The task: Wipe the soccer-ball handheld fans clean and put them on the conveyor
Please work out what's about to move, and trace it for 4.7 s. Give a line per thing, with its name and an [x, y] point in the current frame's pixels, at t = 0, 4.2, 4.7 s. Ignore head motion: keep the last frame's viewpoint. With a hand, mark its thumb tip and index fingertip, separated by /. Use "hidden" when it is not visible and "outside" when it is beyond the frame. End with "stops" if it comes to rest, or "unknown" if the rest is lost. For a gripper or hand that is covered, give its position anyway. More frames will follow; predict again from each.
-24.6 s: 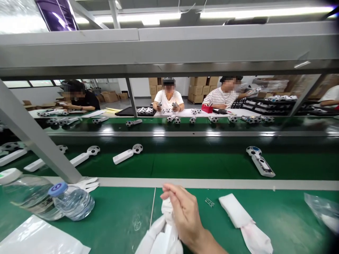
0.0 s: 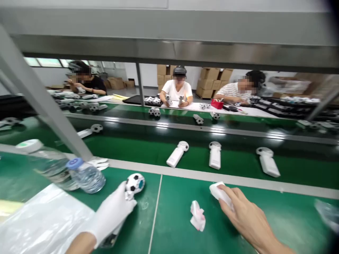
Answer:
white sponge block: [221, 195] [164, 182] [160, 185]
right hand: [222, 198]/[217, 188] [168, 192]/[154, 186] [167, 192]/[153, 185]

